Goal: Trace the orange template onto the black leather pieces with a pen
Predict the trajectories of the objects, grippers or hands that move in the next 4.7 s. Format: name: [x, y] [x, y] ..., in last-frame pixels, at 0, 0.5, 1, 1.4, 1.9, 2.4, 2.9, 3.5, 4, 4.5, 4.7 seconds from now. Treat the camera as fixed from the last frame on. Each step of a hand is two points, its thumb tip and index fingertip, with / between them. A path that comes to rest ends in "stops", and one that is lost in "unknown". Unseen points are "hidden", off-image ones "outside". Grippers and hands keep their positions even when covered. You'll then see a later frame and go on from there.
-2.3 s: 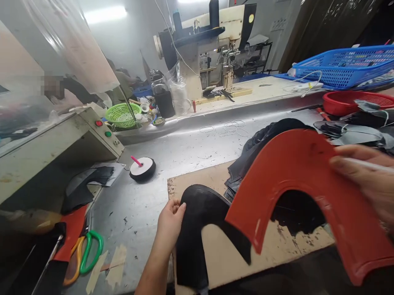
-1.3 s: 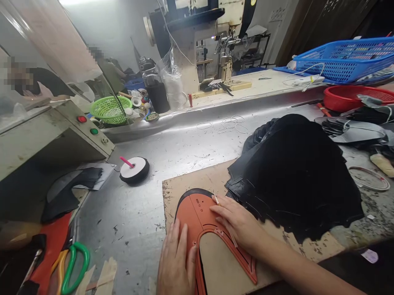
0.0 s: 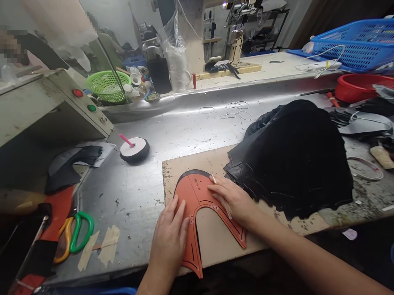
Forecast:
white marking pen: [215, 181] [209, 214] [206, 213] [233, 193] [229, 200] [225, 199] [212, 258] [231, 235] [260, 228] [218, 184] [208, 182]
right hand: [215, 192]/[208, 188] [196, 221]/[194, 225] [193, 217]/[192, 221] [215, 200]/[215, 211] [219, 203]/[217, 209] [215, 202]/[213, 207] [193, 268]/[188, 276] [222, 242]/[218, 250] [249, 228]/[243, 236] [211, 179]/[207, 176] [200, 179]/[205, 181]

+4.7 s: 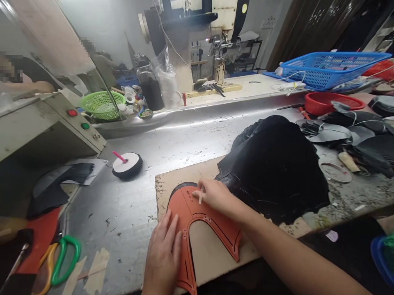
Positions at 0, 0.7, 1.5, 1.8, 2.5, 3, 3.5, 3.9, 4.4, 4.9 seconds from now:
orange U-shaped template: [188, 204] [229, 178] [189, 198] stops
white marking pen: [201, 195] [281, 169] [205, 189] [205, 189] [198, 213] [209, 209] [219, 204] [218, 202] [205, 233] [207, 260]
left hand: [179, 233]/[179, 215] [159, 234]/[158, 212] [177, 221]/[179, 204] [177, 222]/[179, 204] stops
right hand: [193, 193]/[198, 194] [242, 162]/[240, 164] [204, 197]/[198, 195] [205, 198]/[198, 195] [187, 218]/[185, 225] [183, 227]/[184, 231] [211, 205]/[212, 215] [209, 205]/[208, 214] [195, 239]/[191, 243] [197, 268]/[197, 276]

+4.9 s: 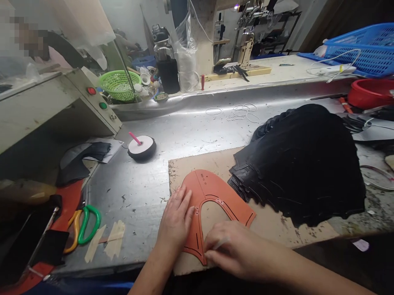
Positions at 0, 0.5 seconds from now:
white marking pen: [219, 244] [262, 224]
right hand: [208, 250]/[207, 257] [252, 224]/[247, 230]

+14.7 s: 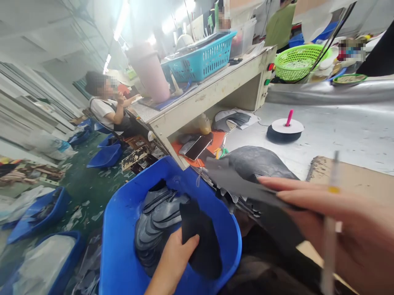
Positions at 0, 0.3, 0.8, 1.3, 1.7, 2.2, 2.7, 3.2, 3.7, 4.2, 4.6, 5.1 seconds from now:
white marking pen: [261, 256] [247, 260] [284, 200] [271, 213] [268, 229] [314, 216] [250, 256] [268, 234] [271, 225] [268, 246] [289, 214] [315, 228]
bunch of black leather pieces: [230, 255] [220, 255] [252, 193] [238, 201] [231, 210] [266, 203] [223, 244] [235, 239] [236, 221] [221, 210] [244, 241] [262, 238]
black leather piece: [200, 236] [210, 233] hidden hidden hidden hidden hidden hidden hidden hidden hidden hidden
black leather piece: hidden hidden [190, 253] [200, 239] [228, 230] hidden hidden hidden hidden hidden hidden hidden
black leather piece: hidden hidden hidden hidden hidden [188, 220] [214, 206] hidden hidden hidden hidden hidden
left hand: [201, 234]/[201, 228] [220, 239]/[218, 226] [190, 241]/[191, 226] [199, 234]/[192, 205] [219, 223]/[220, 204] [178, 209]/[173, 193] [210, 202]/[205, 188] [231, 217]/[227, 202] [229, 205]/[228, 204] [214, 194]/[212, 195] [235, 221]/[238, 217] [232, 227]/[233, 202]

